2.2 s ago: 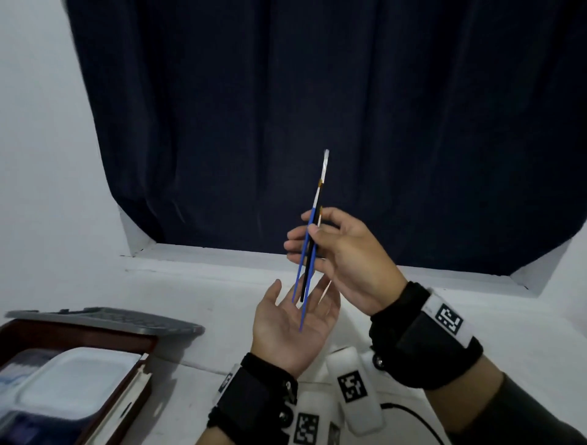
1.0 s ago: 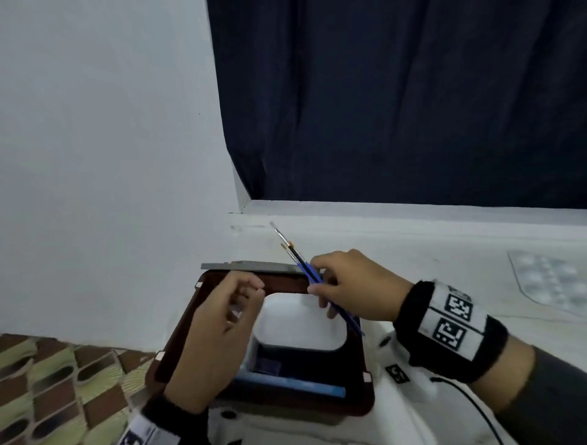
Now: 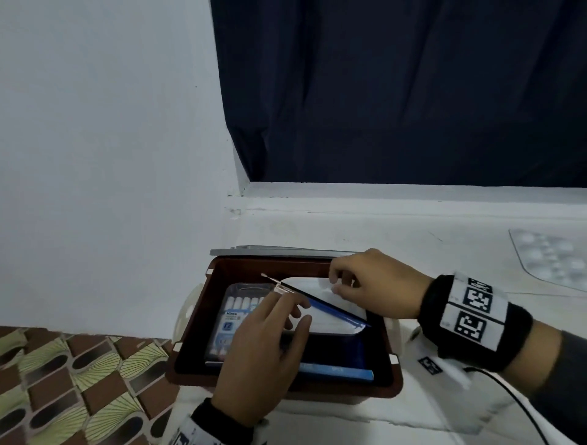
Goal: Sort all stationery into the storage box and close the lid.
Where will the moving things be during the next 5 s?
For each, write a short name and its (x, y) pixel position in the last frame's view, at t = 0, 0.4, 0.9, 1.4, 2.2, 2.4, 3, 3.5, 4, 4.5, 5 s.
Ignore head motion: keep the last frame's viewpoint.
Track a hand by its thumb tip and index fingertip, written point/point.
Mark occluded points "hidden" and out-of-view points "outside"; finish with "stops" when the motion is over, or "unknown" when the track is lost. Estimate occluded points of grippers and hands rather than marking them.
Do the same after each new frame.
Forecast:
white plastic paint palette: (553, 260) (553, 260) (585, 260) (539, 277) (498, 313) (503, 299) (554, 305) (519, 246) (284, 290) (292, 316) (294, 326)
grey plastic box lid: (289, 251) (289, 251) (289, 251) (289, 251) (289, 251) (289, 251) (289, 251) (289, 251) (289, 251) (296, 253) (301, 254)
left hand: (313, 320)/(316, 310) (439, 326)/(436, 314) (457, 337)/(445, 320) (458, 331)/(444, 318) (453, 331)/(442, 321) (458, 331)/(442, 319) (462, 324)/(447, 313) (395, 300)/(397, 297) (211, 221)/(217, 240) (238, 260)/(246, 249) (236, 255)/(245, 255)
right hand: (332, 285)/(334, 287) (454, 315)/(454, 315) (521, 280)/(526, 263) (512, 308)/(506, 296) (520, 350)/(489, 318) (525, 319)/(498, 306) (549, 264)/(529, 272) (540, 241)/(497, 227) (337, 296)/(310, 290) (326, 341)/(320, 336) (338, 284)/(328, 265)

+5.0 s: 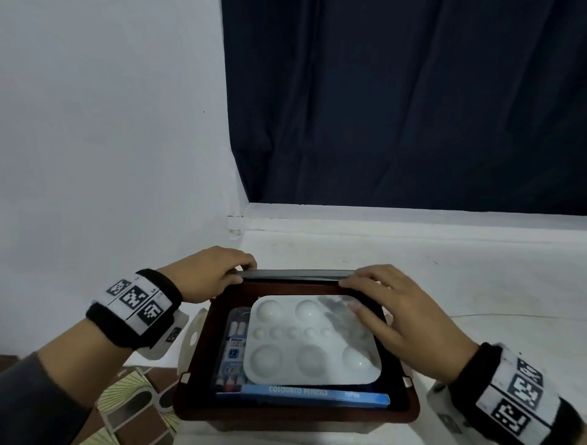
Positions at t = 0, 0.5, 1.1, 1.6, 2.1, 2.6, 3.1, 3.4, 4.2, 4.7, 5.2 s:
grey plastic box lid: (307, 274) (295, 294) (300, 346) (295, 342) (296, 344) (299, 344) (296, 346) (295, 345) (299, 265) (296, 224) (296, 225)
brown plastic storage box: (297, 350) (297, 350) (297, 350) (297, 350) (297, 350) (297, 350) (297, 350) (297, 350) (298, 309) (293, 255) (294, 254)
left hand: (245, 276)/(253, 275) (239, 347)/(262, 330) (225, 401)/(236, 391) (213, 364)/(206, 323) (193, 349)/(194, 324) (197, 348)/(201, 314) (216, 350)/(220, 310) (225, 338)/(213, 296) (243, 249)/(228, 233) (248, 209)/(244, 205) (249, 207)/(245, 203)
right hand: (353, 304)/(341, 286) (361, 316)/(350, 311) (363, 350)/(365, 309) (360, 345)/(357, 310) (390, 337)/(407, 302) (385, 338)/(379, 316) (365, 332)/(371, 309) (356, 336)/(377, 301) (345, 259)/(356, 242) (332, 215)/(341, 205) (332, 215)/(339, 204)

